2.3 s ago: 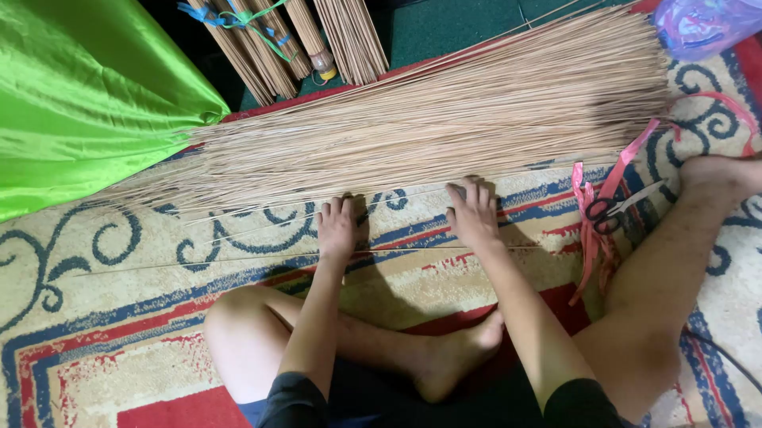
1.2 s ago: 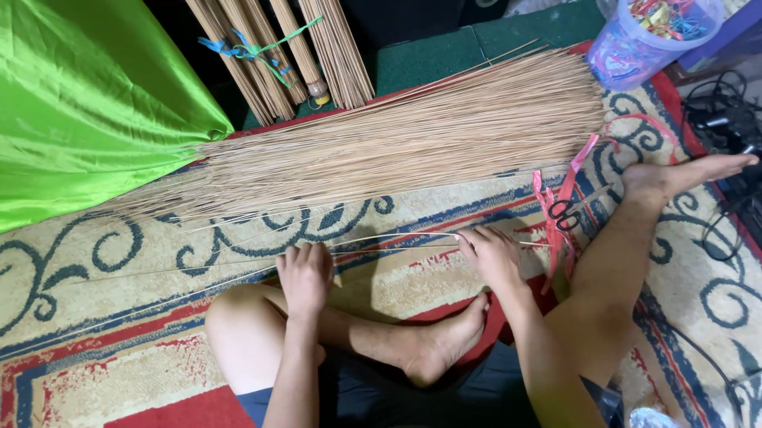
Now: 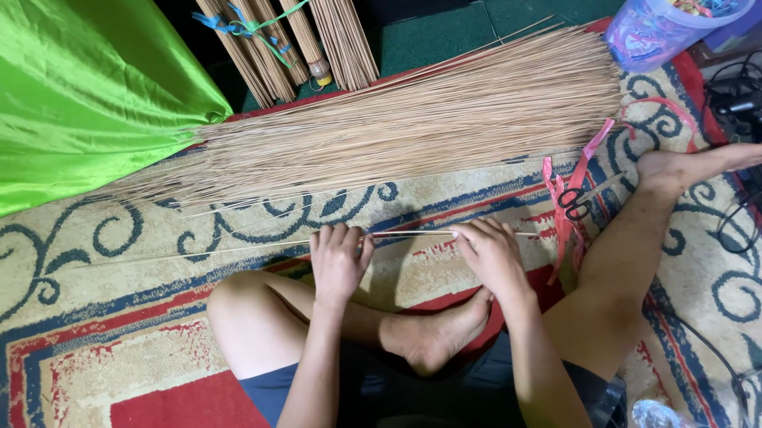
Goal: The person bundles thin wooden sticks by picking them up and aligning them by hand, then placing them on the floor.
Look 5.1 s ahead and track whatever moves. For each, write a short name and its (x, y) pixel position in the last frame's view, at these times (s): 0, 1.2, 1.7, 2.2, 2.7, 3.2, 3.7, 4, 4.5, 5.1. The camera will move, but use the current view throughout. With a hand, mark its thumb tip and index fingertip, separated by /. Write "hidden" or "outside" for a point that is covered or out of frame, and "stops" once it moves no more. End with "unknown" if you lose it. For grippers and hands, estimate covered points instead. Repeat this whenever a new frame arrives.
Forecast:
thin wooden stick: (375, 234) (424, 227) (425, 221) (423, 228) (413, 235) (358, 228) (331, 234) (313, 239) (310, 239) hidden
left hand: (369, 238)/(359, 241) (365, 233)/(358, 234) (348, 235)/(343, 237) (360, 236)/(355, 238) (365, 242)/(358, 245) (346, 238)/(340, 238) (343, 236)/(338, 238) (353, 237)/(349, 240) (345, 233)/(340, 237) (353, 243)/(345, 234)
right hand: (458, 239)/(448, 229) (441, 236)/(437, 230) (443, 228)/(441, 223) (438, 235)/(432, 229) (436, 237)/(429, 233) (443, 234)/(433, 226) (451, 231)/(446, 227) (438, 237)/(433, 232) (460, 231)/(457, 227) (463, 243)/(461, 228)

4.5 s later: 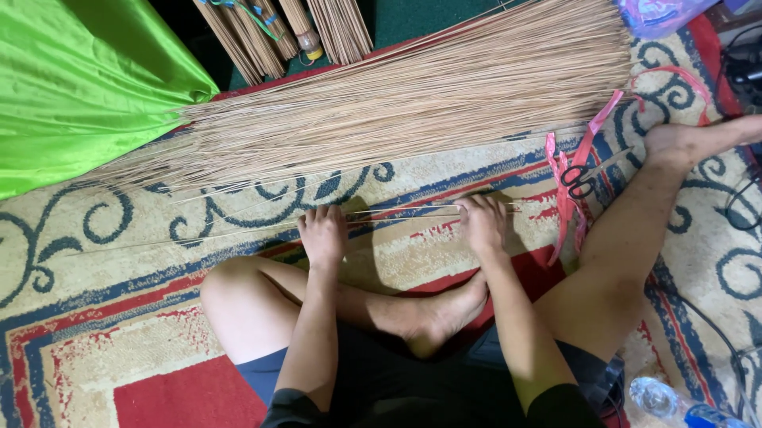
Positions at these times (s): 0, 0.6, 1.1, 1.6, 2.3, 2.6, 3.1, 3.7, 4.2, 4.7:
small bundle of thin sticks: (292, 227) (300, 225) (299, 232) (294, 234) (293, 234) (295, 228) (273, 229) stops
thin wooden stick: hidden hidden hidden hidden hidden hidden hidden (315, 169) (322, 200) (331, 209)
left hand: (339, 213)/(335, 217) (349, 224)/(340, 214) (351, 229)/(343, 220) (342, 228)/(334, 221) (350, 229)/(338, 219) (354, 218)/(339, 214) (327, 199)/(318, 185) (310, 175)/(297, 172) (315, 204)/(305, 208) (330, 215)/(319, 217)
right hand: (459, 209)/(456, 205) (461, 221)/(459, 206) (459, 231)/(445, 218) (477, 220)/(490, 201) (480, 220)/(479, 211) (479, 213)/(481, 208) (435, 214)/(438, 194) (432, 193)/(439, 165) (427, 198)/(421, 192) (429, 207)/(429, 200)

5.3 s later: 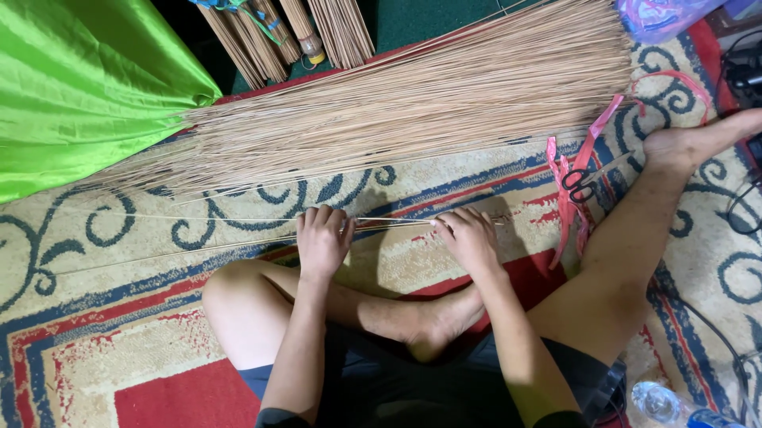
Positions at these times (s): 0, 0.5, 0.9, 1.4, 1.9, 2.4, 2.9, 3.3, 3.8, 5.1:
thin wooden stick: (295, 219) (323, 214) (369, 206) (417, 203) (424, 207) (382, 219) (345, 220) (300, 229) (306, 222) (394, 210)
left hand: (352, 221)/(343, 220) (322, 221)/(316, 218) (317, 220)/(313, 220) (321, 217)/(317, 218) (336, 220)/(334, 221) (351, 226)/(348, 226) (339, 223)/(333, 224) (340, 225)/(333, 222) (324, 222)/(320, 221) (338, 222)/(334, 222)
right hand: (434, 225)/(438, 222) (439, 214)/(439, 211) (433, 211)/(429, 207) (454, 208)/(452, 206) (429, 211)/(423, 206) (421, 217)/(412, 213) (412, 215)/(407, 211) (424, 217)/(421, 214) (451, 208)/(449, 205) (418, 212)/(411, 208)

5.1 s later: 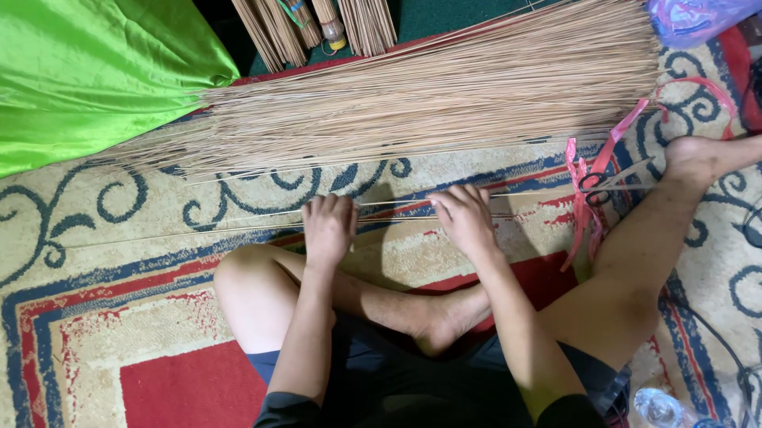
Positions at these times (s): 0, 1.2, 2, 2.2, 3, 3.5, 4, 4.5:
thin wooden stick: (411, 201) (305, 218) hidden hidden hidden hidden hidden hidden
left hand: (354, 210)/(350, 210) (340, 218)/(334, 214) (364, 224)/(366, 217) (363, 222)/(367, 216) (355, 183)/(349, 160) (357, 183)/(346, 165) (357, 187)/(347, 170) (351, 192)/(340, 170)
right hand: (435, 205)/(429, 200) (451, 212)/(443, 209) (449, 226)/(445, 219) (447, 225)/(448, 220) (447, 186)/(449, 162) (445, 185)/(443, 158) (444, 186)/(444, 158) (448, 181)/(453, 173)

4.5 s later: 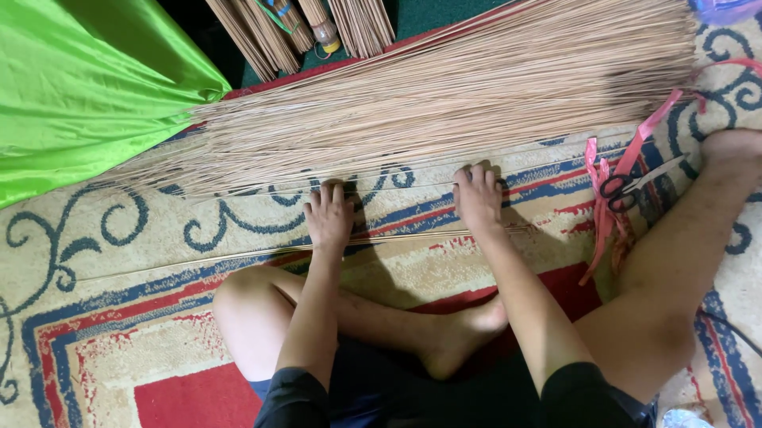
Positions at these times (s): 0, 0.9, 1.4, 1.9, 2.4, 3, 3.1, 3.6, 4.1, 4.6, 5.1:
thin wooden stick: (363, 190) (328, 241) (324, 253) (324, 250) (333, 242) (341, 240) (340, 244) (359, 227) (298, 257) (283, 257) (270, 255)
left hand: (351, 208)/(339, 186) (347, 242)/(340, 246) (358, 248)/(349, 252) (349, 246)/(337, 249) (340, 240)/(328, 248) (342, 241)/(330, 249) (350, 244)/(333, 252) (336, 235)/(318, 247) (364, 249)/(352, 254) (343, 239)/(334, 245) (346, 243)/(326, 248)
right hand: (455, 192)/(460, 183) (403, 228)/(401, 225) (462, 242)/(463, 240) (478, 243)/(476, 241) (490, 234)/(488, 230) (477, 239)/(478, 236) (468, 242)/(469, 238) (506, 231)/(509, 228) (447, 247)/(446, 245) (465, 238)/(461, 235) (479, 239)/(484, 238)

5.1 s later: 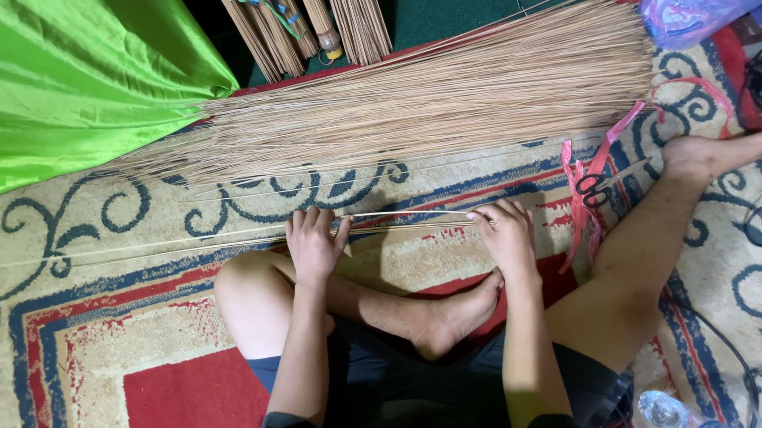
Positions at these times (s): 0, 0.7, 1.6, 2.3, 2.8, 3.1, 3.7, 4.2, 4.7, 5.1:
thin wooden stick: (280, 227) (293, 230) (360, 214) (413, 212) (443, 214) (457, 206) (466, 204) (472, 208) (435, 206) (428, 195)
left hand: (350, 219)/(331, 223) (360, 222)/(345, 229) (350, 219)/(333, 227) (359, 221)/(346, 226) (364, 222)/(351, 228) (343, 218)/(330, 224) (340, 218)/(327, 224) (350, 220)/(334, 225) (350, 219)/(334, 229) (327, 212)/(315, 224)
right hand: (470, 216)/(475, 215) (453, 219)/(453, 219) (458, 214)/(457, 211) (453, 215)/(451, 212) (444, 217)/(441, 214) (466, 211)/(464, 207) (468, 207)/(466, 205) (447, 211)/(442, 206) (449, 212)/(444, 206) (476, 204)/(472, 202)

